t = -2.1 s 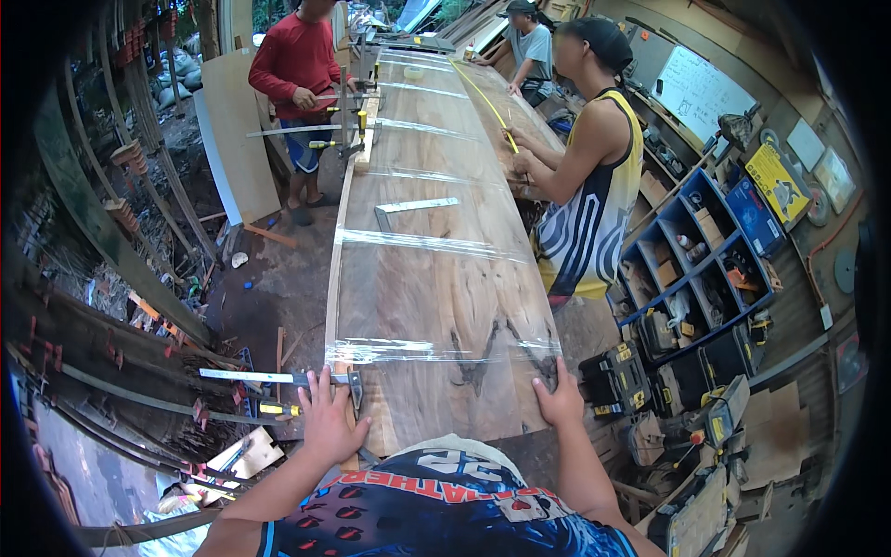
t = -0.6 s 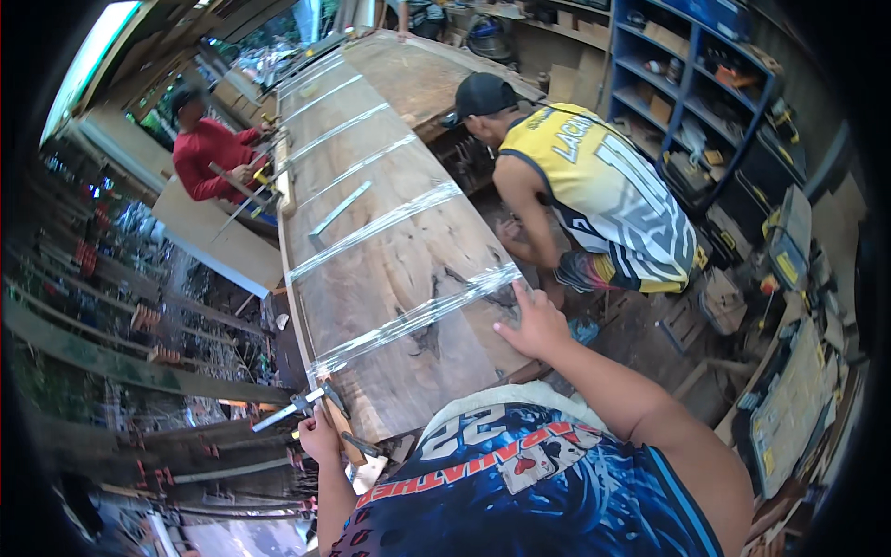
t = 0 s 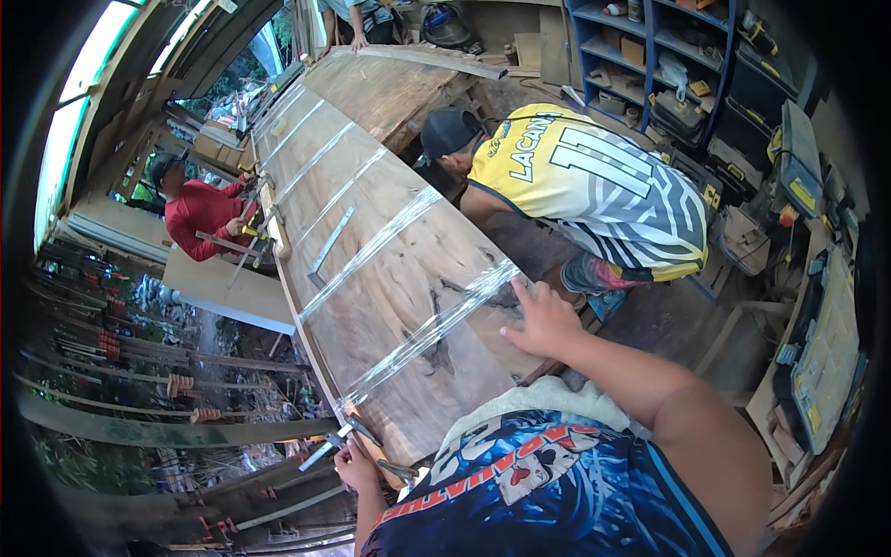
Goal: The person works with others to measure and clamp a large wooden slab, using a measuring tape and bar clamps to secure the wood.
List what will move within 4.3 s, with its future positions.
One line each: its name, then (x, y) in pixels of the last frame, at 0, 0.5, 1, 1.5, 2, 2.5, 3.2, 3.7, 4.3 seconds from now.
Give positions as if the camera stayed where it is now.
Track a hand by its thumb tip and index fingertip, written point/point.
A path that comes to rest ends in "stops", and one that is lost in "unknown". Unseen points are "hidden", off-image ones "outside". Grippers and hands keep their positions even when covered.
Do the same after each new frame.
left hand: (349, 441)/(352, 452) (348, 441)/(353, 452) (351, 440)/(353, 452) (355, 440)/(332, 449) (355, 440)/(338, 441) (354, 441)/(344, 446) (355, 442)/(345, 445) (359, 439)/(349, 440) (358, 439)/(350, 440)

